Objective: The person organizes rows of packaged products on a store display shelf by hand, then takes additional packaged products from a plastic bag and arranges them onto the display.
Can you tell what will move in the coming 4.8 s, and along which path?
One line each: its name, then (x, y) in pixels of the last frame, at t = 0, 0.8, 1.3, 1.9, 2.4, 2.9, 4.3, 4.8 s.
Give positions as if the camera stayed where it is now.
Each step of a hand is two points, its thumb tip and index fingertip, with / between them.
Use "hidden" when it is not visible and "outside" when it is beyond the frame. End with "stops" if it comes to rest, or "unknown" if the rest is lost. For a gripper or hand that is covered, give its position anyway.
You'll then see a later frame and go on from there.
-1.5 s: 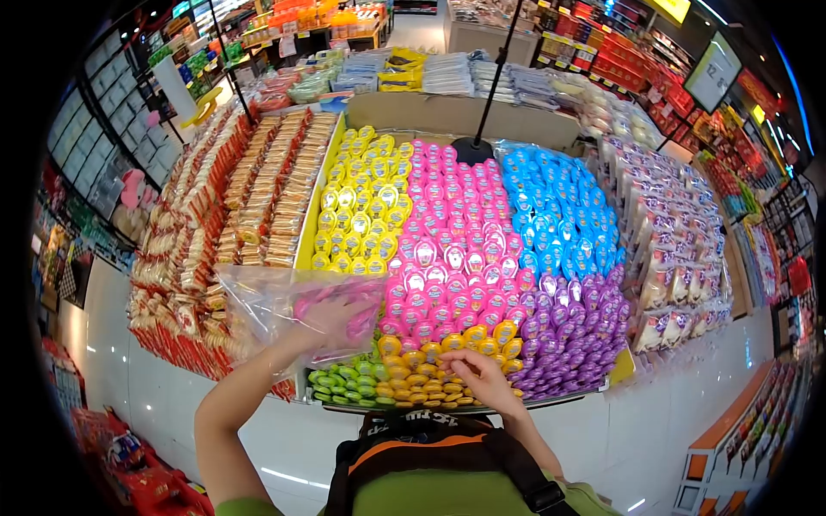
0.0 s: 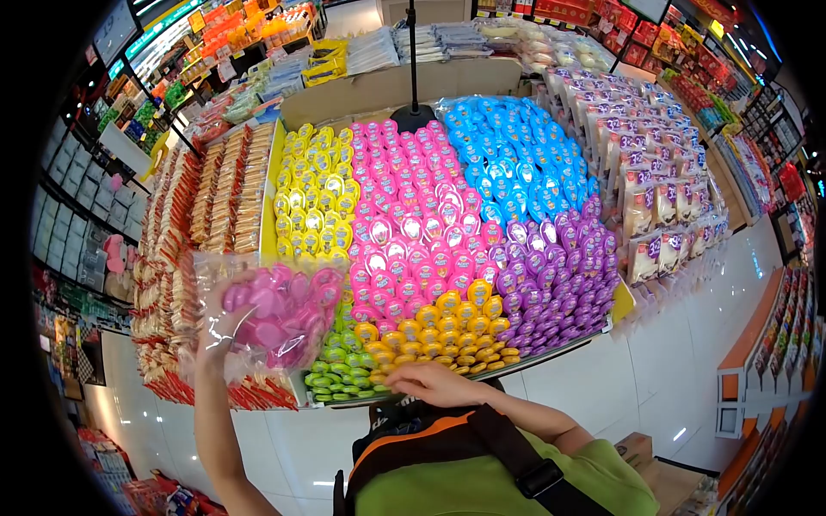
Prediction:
bunch of pink candy packs: (256, 307) (112, 327) (353, 339) (379, 367) (399, 340) (370, 301) (364, 265) (379, 293)
pink spoon-shaped candy pack: hidden hidden (368, 309) (395, 304) (425, 220) (430, 125) (397, 108) (402, 119)
pink spoon-shaped candy pack: hidden hidden hidden hidden hidden hidden (379, 251) (395, 277)
left hand: (253, 310)/(250, 277) (97, 331)/(78, 315) (339, 327)/(317, 302) (363, 347)/(364, 325) (379, 328)/(391, 327) (349, 309)/(367, 307) (349, 259)/(355, 249) (360, 275)/(361, 266)
right hand: (398, 388)/(390, 385) (394, 378)/(384, 372) (397, 326)/(389, 304) (411, 298)/(401, 296) (427, 219)/(425, 215) (438, 121)/(442, 111) (385, 129)/(383, 125) (406, 136)/(409, 130)

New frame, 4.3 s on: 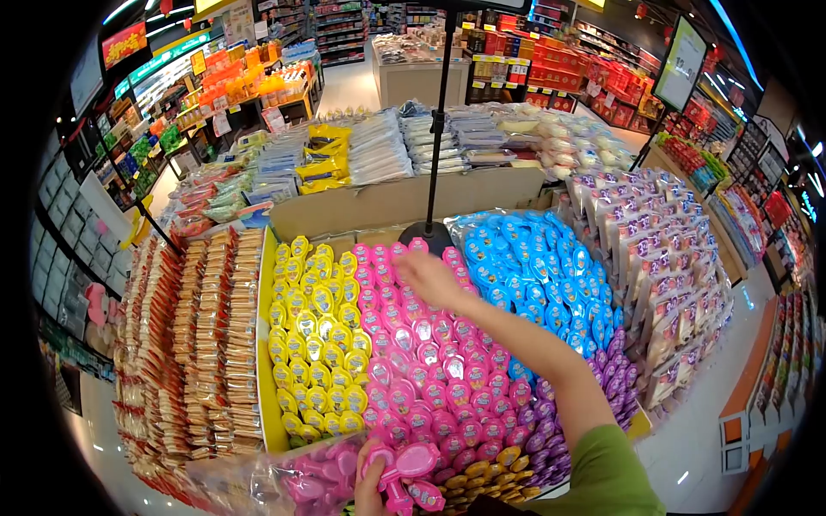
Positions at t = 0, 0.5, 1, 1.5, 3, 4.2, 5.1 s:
bunch of pink candy packs: (403, 475) (415, 488) (408, 483) (407, 482) (401, 479) (386, 472) (409, 461)
pink spoon-shaped candy pack: (417, 459) (432, 471) (424, 466) (423, 465) (400, 436) (434, 239) (434, 249)
pink spoon-shaped candy pack: hidden hidden hidden hidden hidden (368, 453) (395, 429)
left hand: (387, 475)/(386, 450) (395, 474)/(389, 456) (389, 468)/(379, 450) (387, 469)/(382, 451) (380, 469)/(361, 443) (383, 458)/(359, 434) (404, 446)/(377, 417)
right hand: (402, 276)/(399, 268) (421, 271)/(424, 262) (420, 267)/(418, 250) (423, 255)/(415, 242) (401, 440)/(392, 428) (437, 235)/(437, 225) (396, 421)/(393, 418)

